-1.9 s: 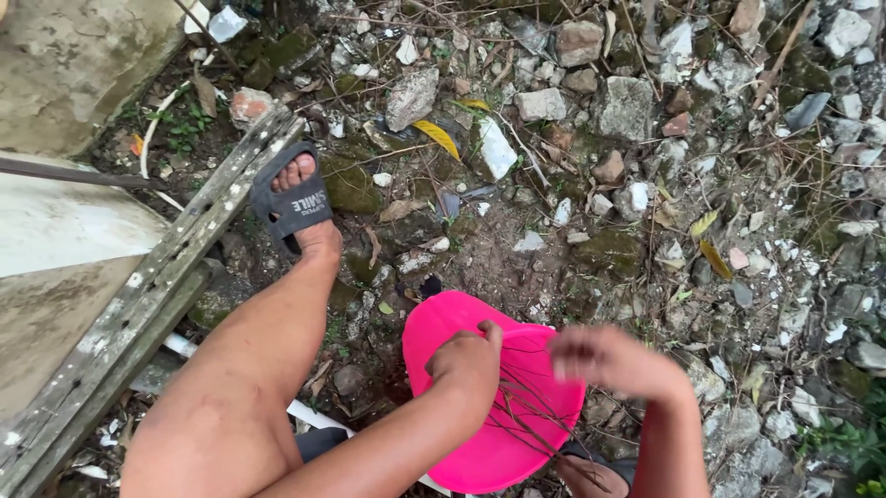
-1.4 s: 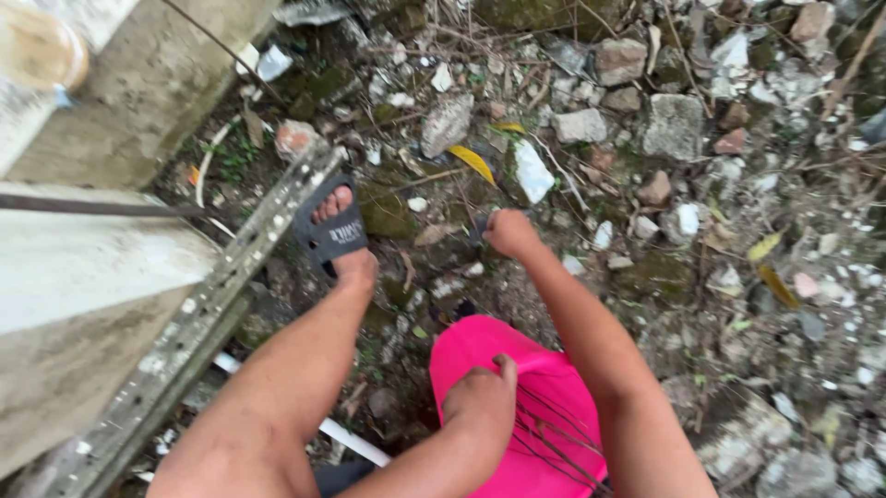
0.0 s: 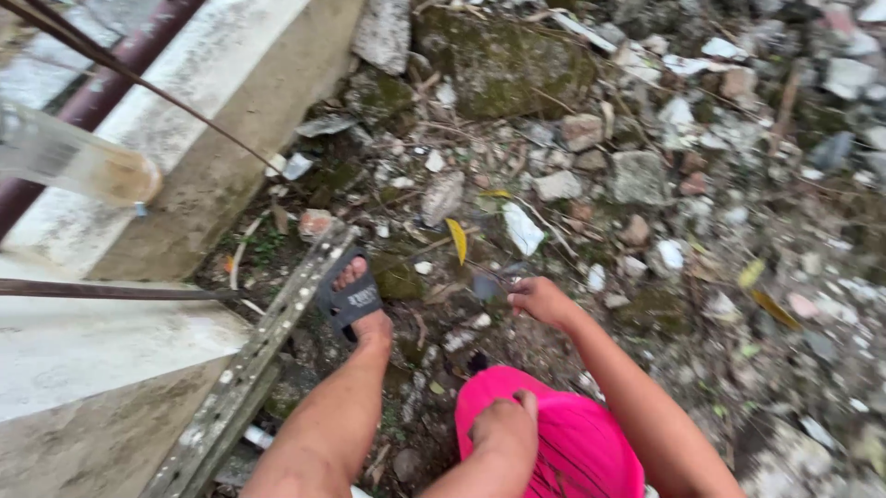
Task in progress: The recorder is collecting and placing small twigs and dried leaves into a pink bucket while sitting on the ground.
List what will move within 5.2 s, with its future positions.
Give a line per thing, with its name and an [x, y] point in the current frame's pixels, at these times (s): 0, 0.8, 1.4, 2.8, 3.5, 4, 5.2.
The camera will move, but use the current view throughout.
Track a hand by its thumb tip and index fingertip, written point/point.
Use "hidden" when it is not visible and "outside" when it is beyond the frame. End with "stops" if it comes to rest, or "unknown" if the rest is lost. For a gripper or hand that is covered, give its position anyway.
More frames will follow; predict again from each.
pink bucket: [548, 440] [545, 484] [545, 448] [545, 480] [548, 475] [542, 473] [533, 421]
thin tan twig: [427, 254] [427, 254] [427, 254] [574, 459] hidden hidden hidden
right hand: [513, 300]/[516, 304] outside [535, 261]/[527, 253] [596, 480]/[592, 455] [624, 433]/[619, 405] [626, 491]/[615, 467] [483, 267]/[481, 255]

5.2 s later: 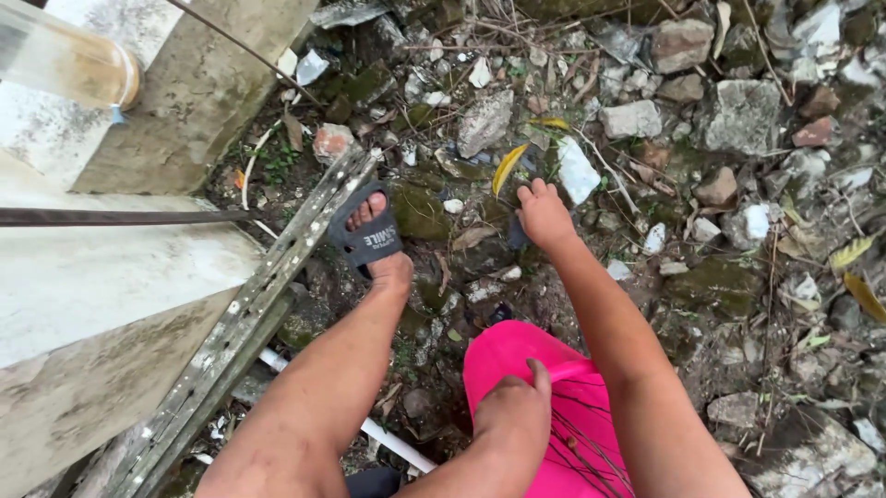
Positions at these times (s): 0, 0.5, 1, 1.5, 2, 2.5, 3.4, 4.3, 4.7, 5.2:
pink bucket: [551, 412] [547, 416] [557, 452] [553, 471] [548, 451] [558, 433] [553, 457] [537, 404] [548, 433] [543, 430]
long yellow leaf: [507, 166] [507, 166] [507, 166] [507, 166] [507, 166] [507, 166] [507, 166] [515, 161] [624, 396] hidden
left hand: [523, 406]/[528, 359] [523, 418]/[535, 367] [531, 406]/[536, 359] [536, 421]/[539, 366] [526, 403]/[530, 356] [519, 402]/[532, 354] [517, 423]/[541, 362] [530, 411]/[532, 353] [528, 416]/[535, 362] [536, 406]/[541, 355]
right hand: [521, 214]/[522, 200] [528, 221]/[531, 216] [693, 279]/[698, 274] outside/[576, 492] [604, 288]/[609, 285] [571, 277]/[581, 275] outside [494, 197]/[489, 186] [662, 405]/[637, 403] [455, 244]/[446, 216]

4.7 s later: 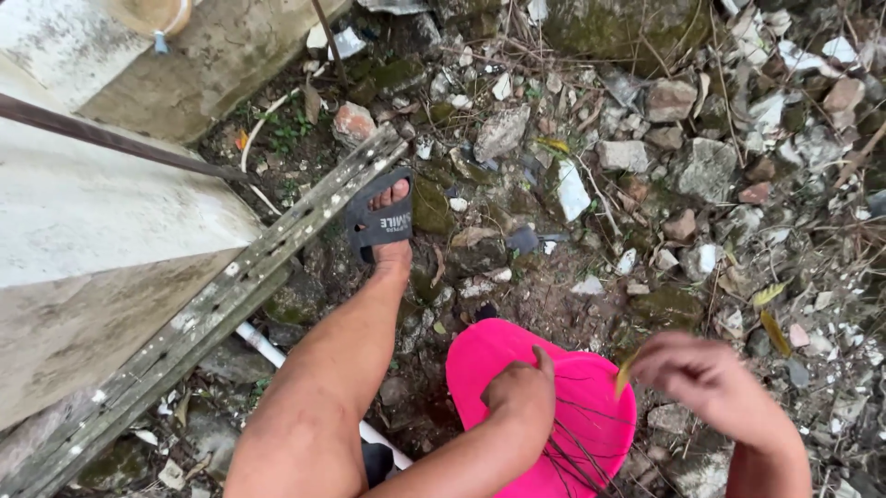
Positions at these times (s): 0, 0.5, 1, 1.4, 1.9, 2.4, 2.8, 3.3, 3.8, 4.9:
pink bucket: [543, 411] [535, 410] [536, 405] [537, 420] [538, 441] [547, 441] [551, 439] [555, 443] [549, 439] [524, 421]
long yellow leaf: [624, 373] hidden hidden hidden hidden hidden [558, 431] [573, 431] [571, 423] [544, 415]
short thick dark twig: hidden hidden hidden hidden hidden hidden outside [650, 466] [651, 451] hidden
left hand: [525, 395]/[534, 347] [531, 387]/[537, 343] [529, 385]/[533, 344] [532, 388]/[538, 343] [523, 390]/[530, 344] [520, 385]/[529, 338] [529, 372]/[530, 341] [540, 371]/[534, 344] [531, 367]/[526, 341] [502, 358]/[510, 328]
right hand: [658, 381]/[637, 379] [474, 231]/[469, 203] [451, 229]/[451, 232] [536, 239]/[535, 240] [757, 477]/[736, 464] outside outside [644, 479]/[647, 460] [637, 472]/[640, 464] outside/[632, 475]

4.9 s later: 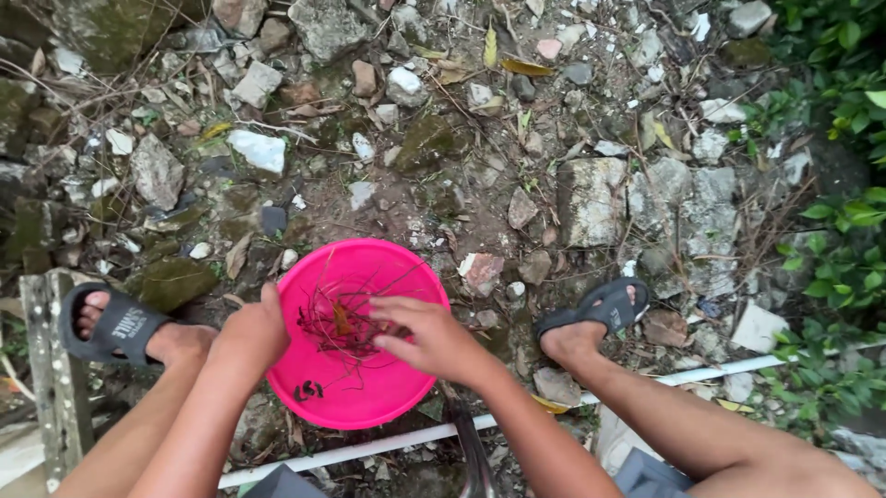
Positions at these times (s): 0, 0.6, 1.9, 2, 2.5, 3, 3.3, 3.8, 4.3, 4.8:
pink bucket: [357, 333] [357, 344] [349, 346] [348, 345] [344, 342] [343, 345] [326, 338] [340, 343] stops
left hand: [274, 317]/[265, 290] [261, 336]/[249, 318] [254, 341]/[242, 326] [254, 338]/[241, 323] [256, 334]/[245, 318] [249, 333]/[239, 321] [232, 339]/[216, 320] [191, 342]/[174, 328] [216, 352]/[201, 341] [244, 362]/[225, 348]
right hand: [380, 335]/[375, 304] [449, 241]/[465, 229] [447, 260]/[448, 256] [456, 254]/[458, 250] [369, 334]/[367, 326] [364, 446]/[339, 424] [445, 195]/[450, 188] [396, 221]/[401, 216] [414, 205]/[415, 206] [380, 331]/[360, 312]

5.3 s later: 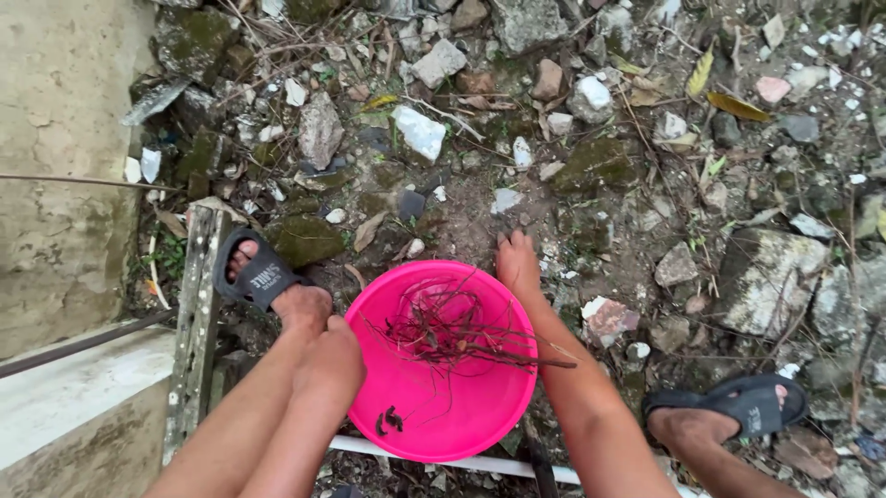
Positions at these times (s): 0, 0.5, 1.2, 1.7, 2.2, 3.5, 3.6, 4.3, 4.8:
pink bucket: [438, 361] [431, 353] [440, 344] [472, 344] [513, 354] [557, 288] [559, 289] [594, 361] [606, 372]
broad yellow leaf: hidden hidden hidden hidden hidden outside outside [675, 488] [672, 489]
left hand: [335, 345]/[324, 332] [341, 340]/[331, 329] [364, 322]/[347, 302] [406, 312]/[395, 278] [438, 354]/[445, 320] [470, 294]/[456, 267] [467, 296]/[456, 271] [524, 343]/[518, 306] [533, 348]/[526, 315]
right hand: [496, 253]/[499, 238] [552, 232]/[553, 231] [483, 429]/[498, 411] outside outside outside outside outside outside

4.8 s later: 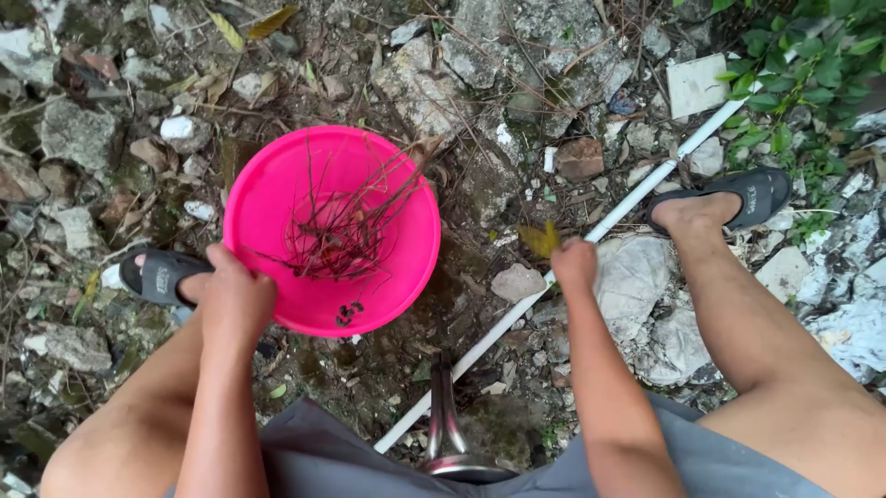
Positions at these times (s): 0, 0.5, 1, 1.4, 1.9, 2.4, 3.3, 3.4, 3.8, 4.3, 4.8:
pink bucket: [332, 231] [330, 229] [329, 220] [329, 226] [324, 227] [318, 220] [317, 215] [317, 221] [316, 227] [303, 234] [270, 205]
narrow yellow leaf: [550, 237] [322, 237] [318, 233] [316, 237] [313, 240] [313, 239] [313, 236] [307, 239] [305, 245] [292, 252] [281, 237]
curled brown dried leaf: hidden hidden hidden hidden hidden hidden [284, 217] [276, 219] [270, 233] [251, 241] [233, 225]
left hand: [254, 271]/[224, 258] [255, 271]/[226, 261] [251, 265]/[224, 258] [252, 267]/[227, 261] [246, 273]/[221, 266] [248, 276]/[220, 270] [253, 270]/[222, 262] [252, 274]/[223, 268] [256, 283]/[229, 276] [242, 291]/[216, 282] [230, 286]/[196, 282]
right hand: [557, 250]/[564, 249] [436, 207]/[439, 202] [479, 280]/[467, 262] [476, 290]/[462, 276] [499, 210]/[504, 215] [446, 188]/[454, 187] [408, 259]/[408, 251] [418, 264]/[420, 257] [534, 217]/[532, 222] [322, 222]/[320, 221] [462, 231]/[461, 228]

